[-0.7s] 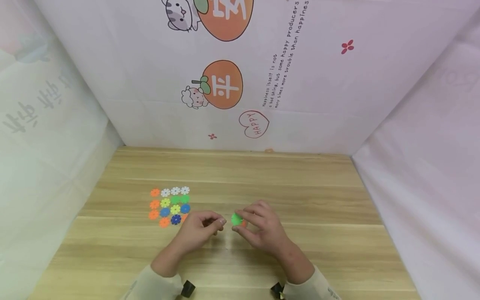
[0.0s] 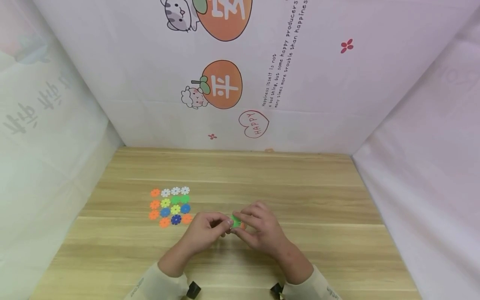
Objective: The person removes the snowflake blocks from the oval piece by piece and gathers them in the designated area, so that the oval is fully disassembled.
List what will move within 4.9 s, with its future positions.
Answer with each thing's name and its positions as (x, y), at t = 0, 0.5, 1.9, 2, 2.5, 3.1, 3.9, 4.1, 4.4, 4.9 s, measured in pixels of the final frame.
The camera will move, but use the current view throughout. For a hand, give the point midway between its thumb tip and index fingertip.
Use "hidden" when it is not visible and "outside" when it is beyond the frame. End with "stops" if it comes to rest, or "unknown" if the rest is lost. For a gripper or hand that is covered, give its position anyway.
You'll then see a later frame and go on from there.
green snowflake block: (235, 222) (234, 222) (216, 211) (215, 211) (207, 211) (193, 215) (176, 217) (171, 218) (166, 220) (157, 223)
left hand: (237, 224) (235, 223) (218, 214) (217, 215) (209, 214) (194, 218) (176, 218) (172, 219) (166, 220) (157, 223)
right hand: (236, 224) (237, 223) (248, 219) stops

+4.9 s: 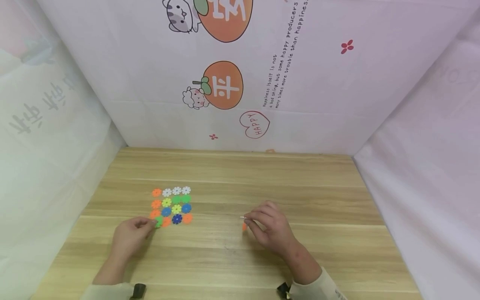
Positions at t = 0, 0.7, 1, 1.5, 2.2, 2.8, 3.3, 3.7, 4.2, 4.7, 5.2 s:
white snowflake block: (245, 217) (244, 218) (245, 218) (245, 218) (245, 217) (243, 218) (244, 218) (242, 217) (239, 216) (236, 220) (235, 221)
left hand: (159, 223) (154, 226) (154, 225) (153, 225) (159, 221) (178, 219) (198, 220) (214, 219) (230, 219) (236, 222) (238, 223)

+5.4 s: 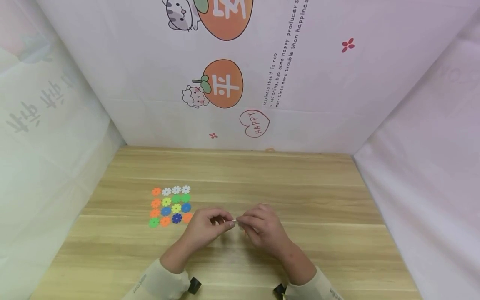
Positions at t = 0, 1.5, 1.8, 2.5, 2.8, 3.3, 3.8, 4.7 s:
white snowflake block: (235, 220) (230, 216) (229, 217) (205, 211) (198, 216) (185, 226) (179, 229) (178, 229)
left hand: (238, 223) (233, 218) (229, 217) (206, 214) (199, 218) (186, 226) (179, 228) (177, 228)

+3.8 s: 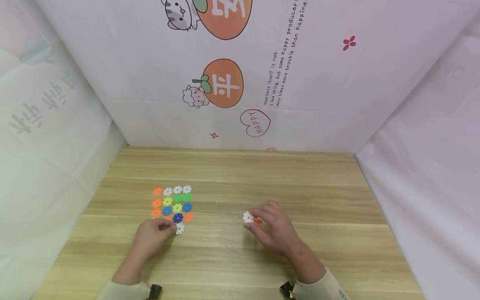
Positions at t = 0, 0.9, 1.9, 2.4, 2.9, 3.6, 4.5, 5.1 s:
white snowflake block: (247, 217) (245, 218) (248, 218) (246, 218) (242, 220) (240, 223) (234, 223) (233, 224)
orange snowflake block: (257, 220) (255, 222) (257, 222) (255, 222) (251, 224) (250, 227) (243, 225) (240, 225)
left hand: (180, 228) (178, 228) (192, 216) (212, 220) (233, 224) (242, 225) (236, 224) (233, 224)
right hand: (250, 220) (248, 221) (250, 221) (248, 221) (245, 222) (243, 226) stops

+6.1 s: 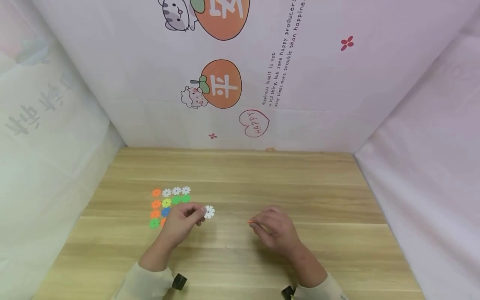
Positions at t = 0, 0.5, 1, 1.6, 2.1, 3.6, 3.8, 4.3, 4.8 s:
white snowflake block: (209, 212) (202, 218) (192, 224) (174, 227) (165, 231) hidden hidden (163, 234) (163, 234)
orange snowflake block: (252, 223) (251, 221) (249, 220) (249, 220) (249, 220) (246, 221) (245, 221) (244, 222) (240, 221)
left hand: (211, 213) (204, 218) (194, 223) (175, 227) (167, 231) (194, 223) (205, 225) (223, 224) (234, 223)

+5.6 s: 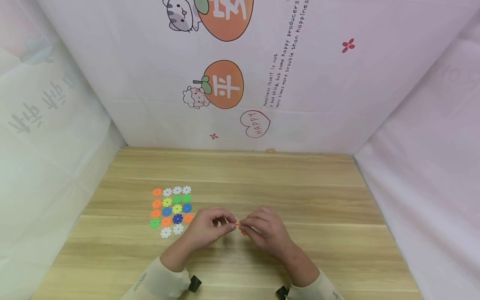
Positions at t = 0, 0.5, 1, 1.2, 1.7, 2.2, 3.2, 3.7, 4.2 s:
orange snowflake block: (238, 223) (236, 223) (232, 220) (232, 220) (215, 211) (201, 212) (164, 231) (155, 237) hidden
orange snowflake block: (244, 232) (243, 227) (240, 225) (240, 225) (248, 221) (243, 221) (210, 227) (195, 229) hidden
left hand: (241, 225) (238, 223) (233, 221) (232, 221) (217, 213) (202, 215) (164, 232) (155, 237) unknown
right hand: (244, 227) (243, 226) (242, 227) (242, 227) (250, 222) (245, 222) (212, 228) (198, 230) unknown

